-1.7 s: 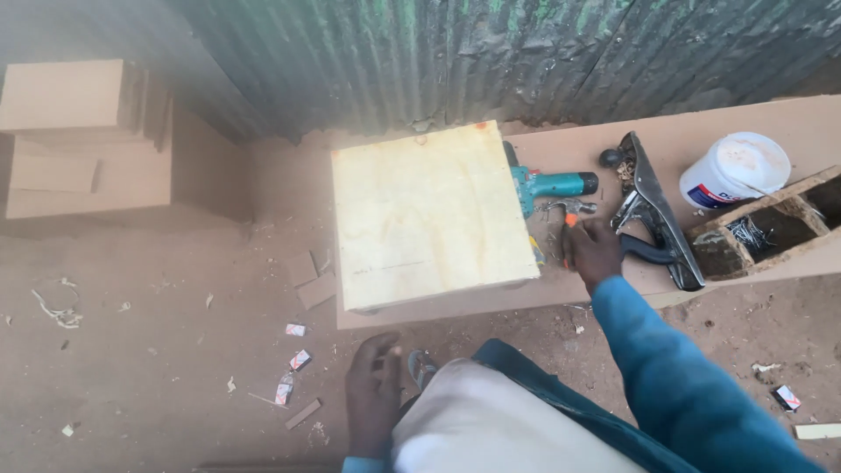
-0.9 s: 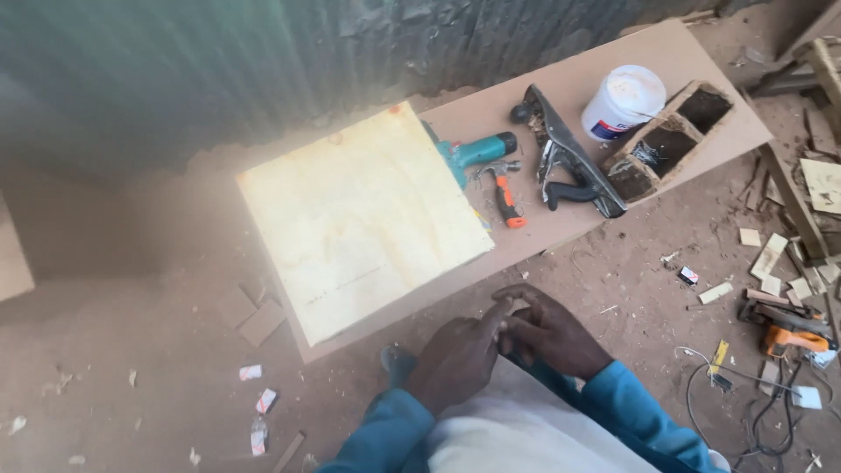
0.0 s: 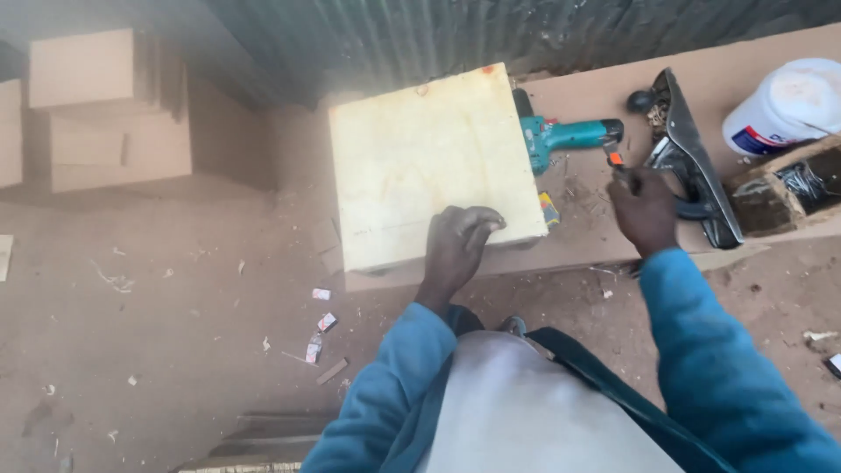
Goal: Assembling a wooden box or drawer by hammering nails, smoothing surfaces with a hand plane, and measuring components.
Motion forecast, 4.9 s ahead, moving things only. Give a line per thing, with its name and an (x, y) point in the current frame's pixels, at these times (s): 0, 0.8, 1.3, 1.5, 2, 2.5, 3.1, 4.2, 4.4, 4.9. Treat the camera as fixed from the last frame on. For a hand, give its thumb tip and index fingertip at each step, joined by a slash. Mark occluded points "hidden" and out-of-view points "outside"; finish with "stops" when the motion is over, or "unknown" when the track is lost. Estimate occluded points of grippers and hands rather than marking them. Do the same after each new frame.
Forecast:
claw hammer with orange and black handle: (616, 160) (598, 241) (544, 248) (568, 240) (574, 264) (539, 236) (535, 245) (550, 241) (534, 243) (604, 264)
left hand: (501, 219)/(505, 217) (507, 227)/(513, 232) (509, 226)/(514, 232) (509, 229)/(512, 235) (497, 228)/(511, 237) (494, 248)/(507, 194) (481, 243)/(494, 192) (478, 239)/(497, 191) stops
right hand: (610, 183)/(619, 178) (608, 283)/(610, 234) (549, 282)/(540, 239) (576, 281)/(576, 235) (577, 295)/(567, 298) (547, 271)/(536, 229) (542, 276)/(532, 245) (552, 273)/(548, 243) (545, 275)/(530, 240) (602, 273)/(596, 277)

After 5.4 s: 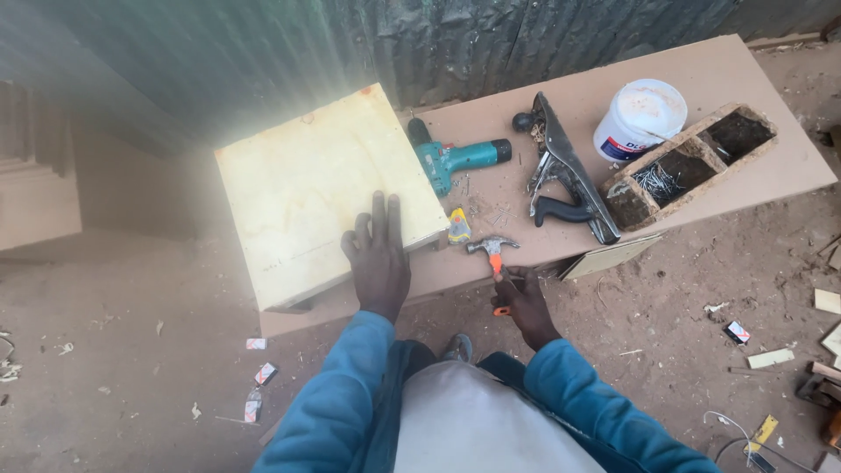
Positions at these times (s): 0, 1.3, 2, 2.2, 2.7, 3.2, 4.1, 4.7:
bunch of small nails: hidden hidden hidden hidden hidden (755, 130) (514, 197) (514, 199)
left hand: (395, 247)/(394, 201) (380, 212)/(383, 207) (381, 199)/(379, 193) (388, 197)/(382, 192) (388, 198)/(383, 193) (380, 209)/(385, 201) stops
right hand: (497, 275)/(509, 274) (753, 127)/(748, 116) (630, 126)/(638, 124) (636, 137)/(639, 132) (656, 127)/(652, 124) (770, 123)/(764, 127) (514, 192)/(511, 189) (511, 204)/(512, 192)

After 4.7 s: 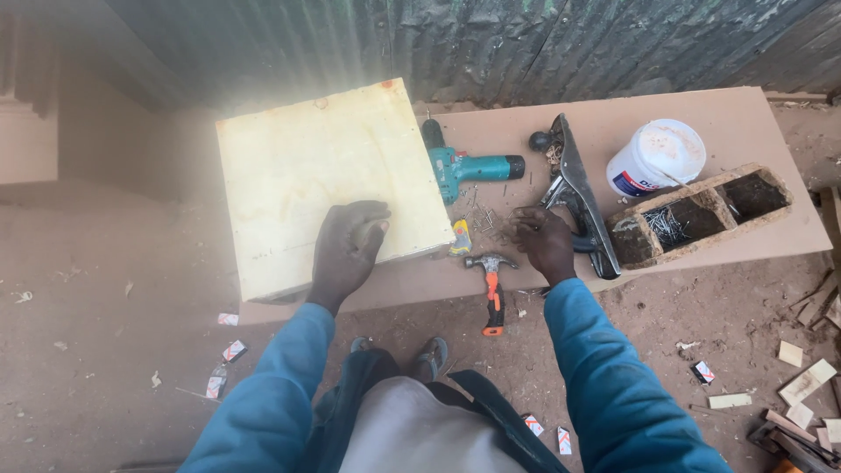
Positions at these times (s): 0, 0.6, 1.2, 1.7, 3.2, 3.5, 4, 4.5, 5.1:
claw hammer with orange and black handle: (493, 282) (493, 282) (493, 282) (493, 282) (504, 244) (408, 264) (375, 269) (386, 266) (365, 263)
bunch of small nails: (518, 221) (506, 226) (493, 231) stops
left hand: (389, 218)/(388, 213) (362, 237)/(373, 219) unknown
right hand: (515, 226)/(517, 213) (434, 247)/(440, 252) unknown

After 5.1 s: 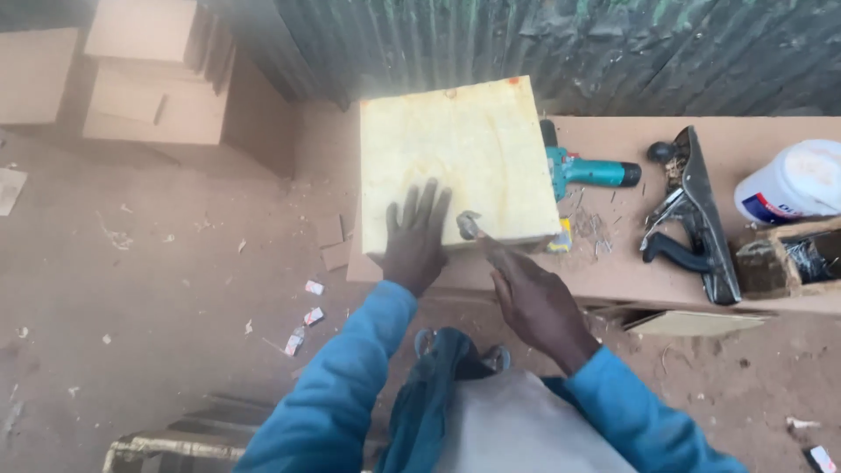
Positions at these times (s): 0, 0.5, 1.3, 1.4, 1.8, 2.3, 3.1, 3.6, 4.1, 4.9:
claw hammer with orange and black handle: (481, 239) (495, 239) (482, 264) (473, 250) (498, 241) (483, 240) (544, 278) (651, 388) (689, 432) (659, 408)
left hand: (443, 271)/(449, 204) (435, 251)/(452, 207) (436, 253)/(450, 207) (435, 252)/(450, 206) (436, 252)/(451, 207) (439, 250)/(451, 207) (439, 263)/(446, 206) (574, 303)/(579, 287) (594, 261)/(597, 258) (504, 309)/(517, 311)
right hand: (477, 284)/(479, 256) (499, 285)/(504, 259) (493, 289)/(491, 272) (487, 285)/(478, 254) (503, 281)/(506, 250) (477, 277)/(468, 238) (546, 313)/(551, 271) (638, 415)/(653, 385) (667, 453)/(694, 432) (638, 432)/(660, 404)

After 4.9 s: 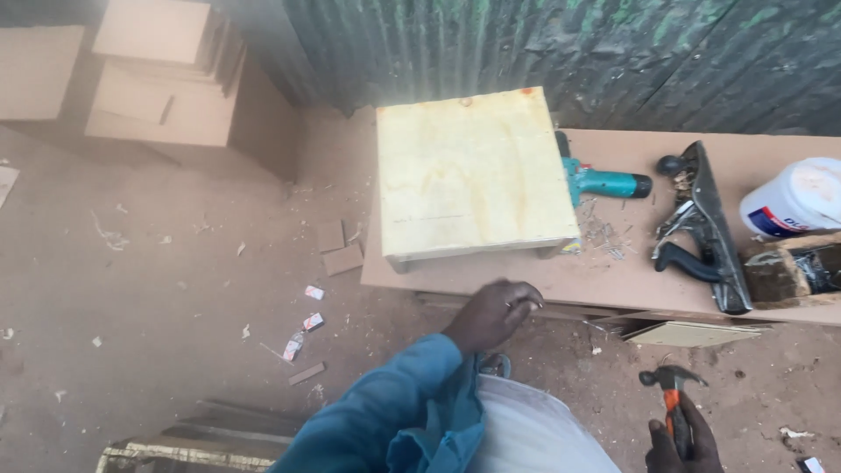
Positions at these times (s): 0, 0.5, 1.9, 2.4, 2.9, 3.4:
claw hammer with orange and black handle: (671, 398) (527, 322) (412, 255) (427, 245) (422, 252) (422, 256)
left hand: (524, 301)/(536, 303) (413, 239)/(426, 247) (419, 242)/(425, 247) (417, 245)/(423, 243) (396, 261)/(414, 213) (398, 256)/(417, 211)
right hand: (651, 421)/(671, 395) (517, 356)/(534, 318) (405, 287)/(414, 248) (412, 276)/(428, 229) (409, 291)/(423, 249) (418, 283)/(433, 270)

